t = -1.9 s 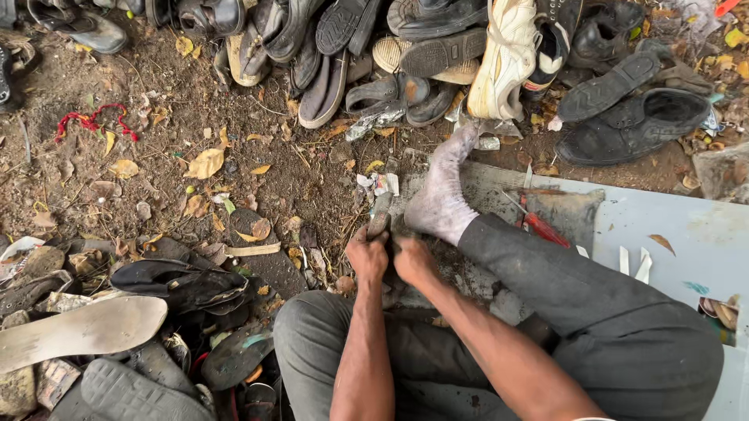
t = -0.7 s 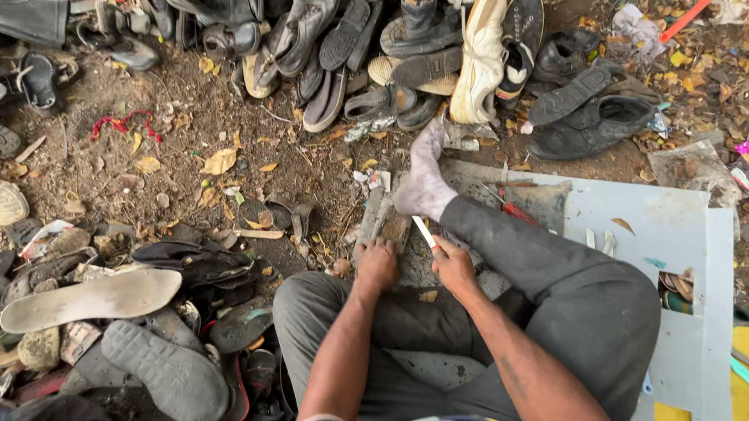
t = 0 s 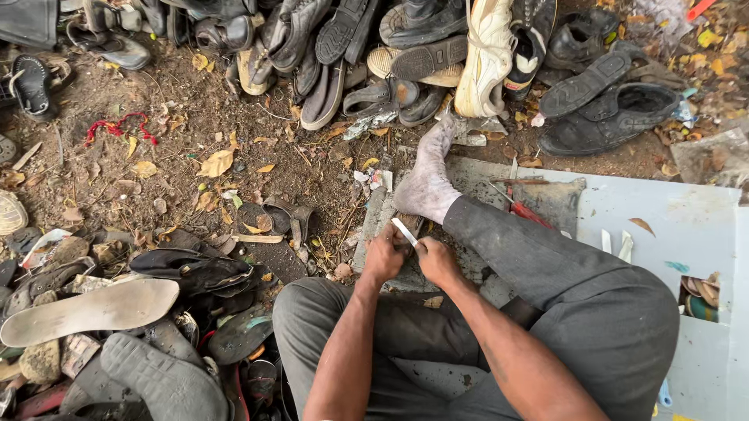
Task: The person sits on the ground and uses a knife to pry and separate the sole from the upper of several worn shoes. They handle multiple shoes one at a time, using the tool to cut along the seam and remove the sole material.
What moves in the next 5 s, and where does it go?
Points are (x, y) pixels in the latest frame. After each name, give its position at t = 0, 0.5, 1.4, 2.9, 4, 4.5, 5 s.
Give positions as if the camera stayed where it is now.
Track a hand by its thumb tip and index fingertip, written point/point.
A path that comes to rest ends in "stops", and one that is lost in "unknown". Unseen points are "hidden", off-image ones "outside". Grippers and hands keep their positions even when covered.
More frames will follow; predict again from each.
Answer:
red-handled knife: (407, 235) (410, 260) (409, 233) (395, 249) (406, 244) (413, 235) (418, 227)
dark shoe upper scraps: (287, 221) (287, 221) (287, 221) (287, 221) (295, 202) (242, 200) hidden
left hand: (405, 248)/(400, 235) (402, 252)/(391, 238) (376, 232)/(356, 205) (373, 237)/(365, 233) (308, 209)/(257, 194) (243, 213)/(228, 203) outside
right hand: (416, 245)/(419, 244) (415, 266)/(420, 270) (419, 247)/(419, 237) (404, 266)/(395, 253) (416, 259)/(413, 244) (420, 250)/(417, 235) (410, 252)/(427, 249)

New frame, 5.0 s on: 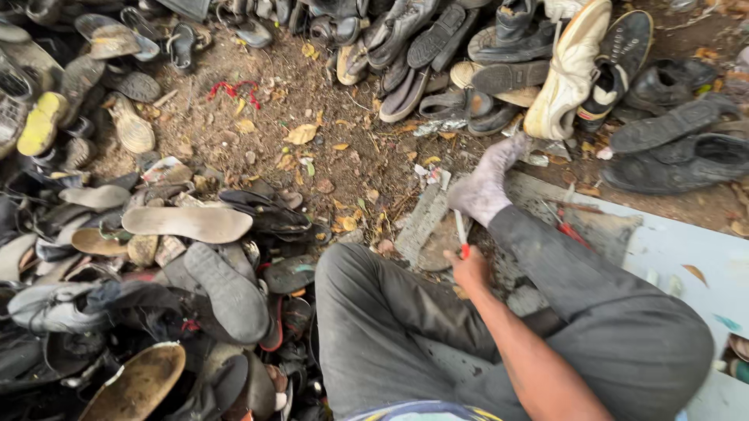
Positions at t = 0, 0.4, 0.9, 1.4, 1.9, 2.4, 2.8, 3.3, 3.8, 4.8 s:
red-handled knife: (461, 235) (485, 242) (513, 216) (495, 221) (480, 224) (651, 102) (623, 78) (690, 176) (486, 242) (529, 252)
black sneaker with yellowish sole: (616, 67) (616, 67) (616, 67) (616, 67) (616, 67) (616, 67) (636, 28) (583, 165) (428, 185) (423, 200)
worn brown shoe sole: (441, 244) (456, 244) (443, 232) (200, 101) hidden hidden hidden hidden hidden hidden
left hand: (126, 295)/(108, 282) (445, 256)/(426, 238) (417, 251)/(419, 239) (236, 109)/(245, 101) (427, 210)/(422, 207) (462, 199)/(457, 200) (461, 204)/(456, 206) (477, 203)/(475, 208) (447, 224)/(431, 196) (397, 202)/(390, 204)
right hand: (449, 256)/(465, 258) (465, 259)/(478, 262) (488, 240)/(498, 247) (472, 246)/(485, 249) (481, 243)/(475, 247) (633, 114)/(629, 125) (608, 100)/(627, 84) (616, 201)/(646, 206) (459, 261)/(476, 260) (501, 261)/(512, 270)

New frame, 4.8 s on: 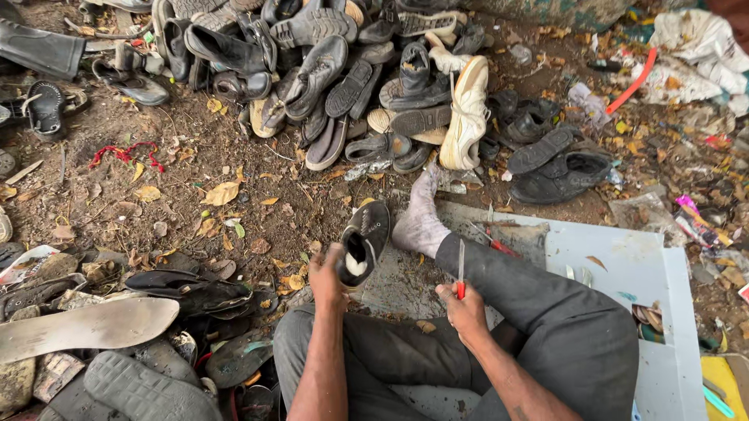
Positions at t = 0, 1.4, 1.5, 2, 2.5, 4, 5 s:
red-handled knife: (461, 271) (462, 267) (461, 259) (442, 261) (435, 265) (366, 262) hidden
black sneaker with yellowish sole: (364, 240) (356, 239) (351, 239) (338, 264) (350, 260) (372, 235) (377, 231)
left hand: (337, 246)/(327, 249) (336, 206)/(319, 212) (306, 213)/(299, 217) (283, 265)/(277, 275) (330, 277)/(326, 281) (368, 278)/(365, 278) (370, 276)/(368, 273)
right hand: (440, 284)/(450, 290) (440, 280)/(449, 291) (440, 278)/(448, 290) (423, 282)/(433, 289) (431, 279)/(425, 287) (387, 276)/(388, 278) (388, 287)/(387, 283)

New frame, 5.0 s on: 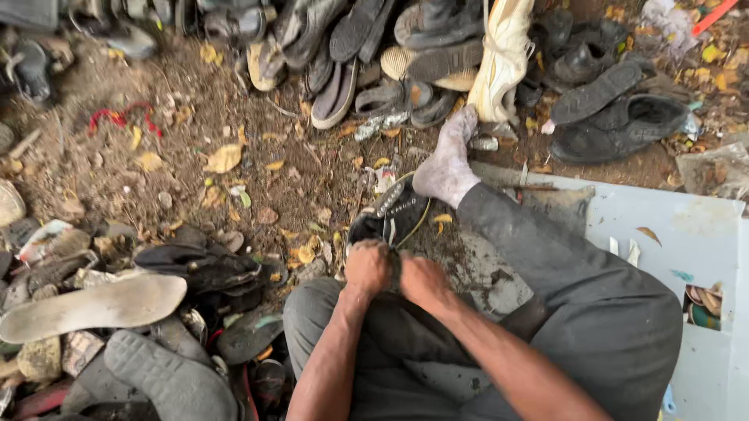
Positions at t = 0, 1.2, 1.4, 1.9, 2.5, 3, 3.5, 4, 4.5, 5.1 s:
red-handled knife: hidden (426, 269) (420, 269) (411, 255) (416, 298) (448, 298) (454, 302) (459, 306) (453, 273) (447, 239)
black sneaker with yellowish sole: (391, 218) (393, 216) (402, 220) (409, 217) (412, 227) (442, 240) (461, 230) (473, 230) (437, 254) (386, 245)
left hand: (388, 255)/(385, 252) (390, 254)/(388, 253) (403, 262)/(397, 258) (405, 260)/(404, 251) (424, 262)/(416, 253) (451, 256)/(454, 253) (468, 231)/(473, 226) (467, 270)/(472, 266) (469, 287)/(470, 281) (441, 232)/(432, 236)
right hand: (406, 268)/(406, 262) (439, 298)/(436, 300) (430, 280)/(433, 282) (415, 264)/(411, 269) (421, 305)/(423, 307) (449, 308)/(444, 308) (454, 287)/(446, 298) (470, 286)/(463, 286) (477, 291)/(474, 290) (446, 249)/(445, 259)

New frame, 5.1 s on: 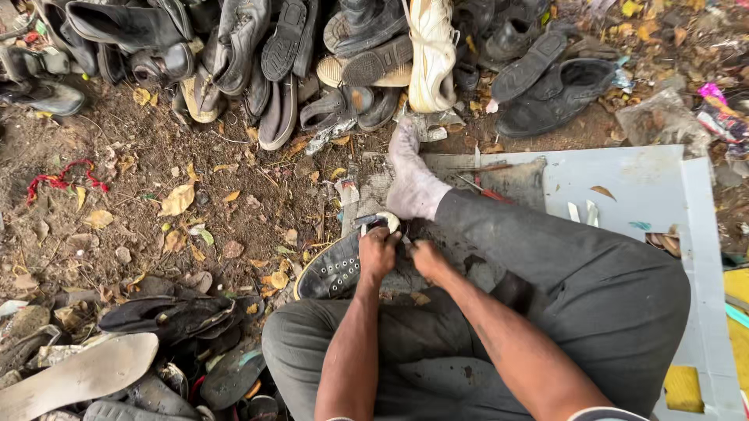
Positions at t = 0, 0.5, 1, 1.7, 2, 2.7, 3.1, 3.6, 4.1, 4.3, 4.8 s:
red-handled knife: (407, 240) (405, 256) (391, 256) (389, 292) (394, 282) (437, 256) (390, 228) (388, 249) (390, 255) (387, 234) (391, 285)
black sneaker with yellowish sole: (345, 260) (338, 265) (339, 267) (338, 266) (348, 246) (363, 248) (356, 243) (353, 254) (358, 248) stops
left hand: (396, 236)/(389, 240) (386, 229)/(379, 236) (374, 233)/(369, 246) (350, 226)/(355, 236) (387, 259)/(380, 239) (391, 235)/(378, 223) (379, 233)/(380, 230) (376, 235)/(377, 234) (370, 230)/(371, 228) (369, 231)/(370, 231) (362, 227)/(362, 225)
right hand: (409, 250)/(410, 259) (403, 260)/(405, 268) (396, 267)/(395, 277) (393, 304)/(400, 317) (403, 295)/(403, 304) (445, 270)/(449, 279) (393, 241)/(394, 246) (390, 263)/(394, 275) (395, 264)/(393, 275) (382, 255)/(387, 263) (388, 289)/(397, 296)

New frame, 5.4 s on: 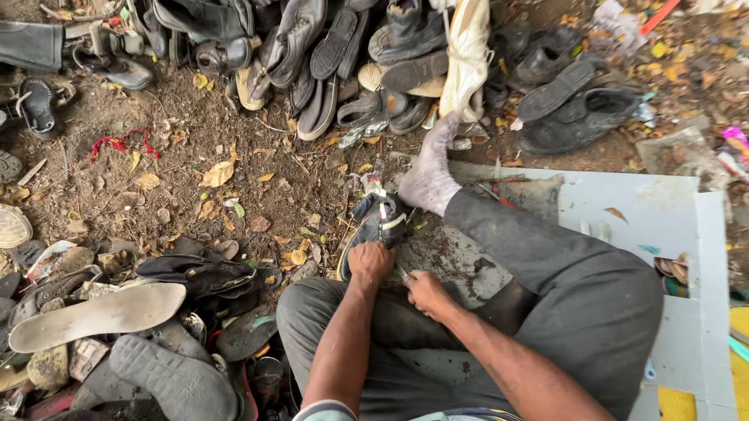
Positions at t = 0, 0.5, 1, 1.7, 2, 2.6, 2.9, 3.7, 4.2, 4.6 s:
red-handled knife: (405, 275) (415, 238) (412, 233) (419, 276) (428, 289) (422, 292) (419, 294) (372, 244) (395, 211) (378, 189)
black sneaker with yellowish sole: (374, 230) (383, 225) (385, 215) (388, 218) (399, 226) (407, 229) (410, 228) (379, 228) (377, 239) (378, 243)
left hand: (399, 249)/(380, 258) (409, 232)/(399, 245) (402, 225)/(397, 240) (394, 221)/(396, 222) (396, 223)/(396, 219) (383, 215)/(392, 214) (384, 220)/(392, 216) (347, 230)/(337, 219) (376, 213)/(366, 189) (377, 201)/(368, 200)
right hand: (406, 279)/(405, 288) (420, 246)/(423, 250) (419, 254)/(421, 257) (421, 279)/(425, 286) (429, 290)/(428, 297) (421, 303)/(419, 308) (414, 297)/(413, 306) (376, 261)/(377, 253) (407, 229)/(405, 213) (386, 202)/(384, 189)

